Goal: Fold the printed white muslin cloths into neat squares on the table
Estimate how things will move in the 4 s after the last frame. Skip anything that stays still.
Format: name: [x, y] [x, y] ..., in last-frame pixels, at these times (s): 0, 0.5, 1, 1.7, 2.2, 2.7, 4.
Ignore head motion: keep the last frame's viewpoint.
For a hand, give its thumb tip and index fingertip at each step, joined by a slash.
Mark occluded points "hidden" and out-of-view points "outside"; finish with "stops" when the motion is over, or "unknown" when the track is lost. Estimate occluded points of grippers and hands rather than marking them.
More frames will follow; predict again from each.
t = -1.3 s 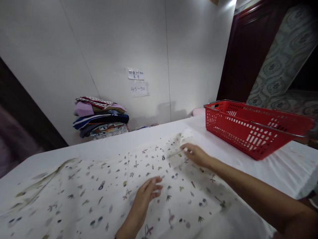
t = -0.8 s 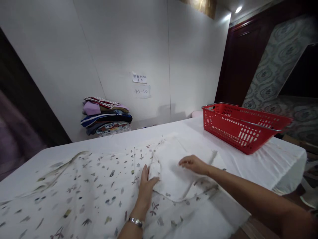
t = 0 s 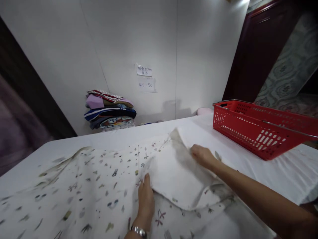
printed white muslin cloth: [122, 186] [107, 206] [105, 205] [108, 198] [104, 205] [104, 212] [105, 213]
left hand: [150, 175]/[152, 172] [152, 176]/[151, 174] [146, 175]/[148, 175] [149, 174]/[150, 175] [151, 175]/[152, 177] [151, 176]/[150, 172] [160, 178]/[160, 179]
right hand: [193, 154]/[192, 156] [187, 157]/[185, 158] [179, 152]/[178, 152] [181, 149]/[180, 148] [170, 167]/[165, 158] [172, 188]/[169, 177] [165, 181]/[161, 181]

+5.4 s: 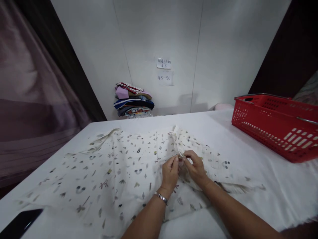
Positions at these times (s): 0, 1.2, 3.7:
printed white muslin cloth: [137, 171] [175, 155] [163, 162]
left hand: [177, 158]/[181, 158] [174, 125]/[176, 124] [159, 126]/[159, 127]
right hand: [185, 157]/[184, 157] [281, 95]/[287, 96] [291, 107]/[296, 101]

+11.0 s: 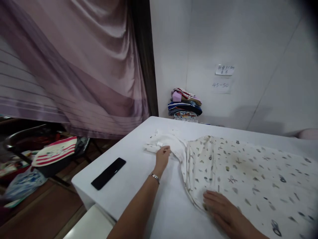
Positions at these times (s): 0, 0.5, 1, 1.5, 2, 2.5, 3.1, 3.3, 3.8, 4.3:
printed white muslin cloth: [243, 178] [231, 170] [226, 160] [205, 162] [199, 153] [198, 152] [198, 152] [202, 154] [206, 161] [209, 171]
left hand: [170, 149]/[170, 148] [155, 137]/[157, 139] [144, 143]/[143, 145] [142, 142]/[143, 145] [141, 142]/[143, 146] [140, 144]/[143, 147] [139, 143]/[143, 146] [135, 143]/[140, 146] [105, 143]/[112, 144] [137, 202]/[134, 206]
right hand: [213, 216]/[202, 201] [196, 167]/[191, 166] [180, 134]/[181, 134] [166, 126]/[166, 124] [145, 144]/[143, 142] [143, 146]/[139, 144] [142, 148]/[137, 146] [147, 154]/[141, 151] [183, 161]/[179, 158] [166, 151]/[163, 153]

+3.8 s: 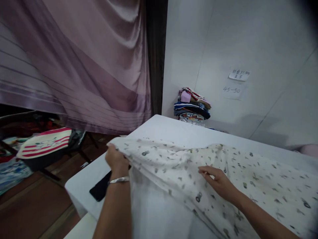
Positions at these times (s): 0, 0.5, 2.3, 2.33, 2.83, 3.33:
printed white muslin cloth: [231, 178] [231, 192] [253, 202] [253, 202] [208, 171] [175, 160]
left hand: [110, 144]/[118, 145] [150, 227]/[145, 230] unknown
right hand: [202, 174]/[195, 170] [182, 161]/[177, 161] [208, 169]/[200, 165] [209, 166]/[200, 163] [183, 82]/[179, 81] [159, 109]/[158, 109]

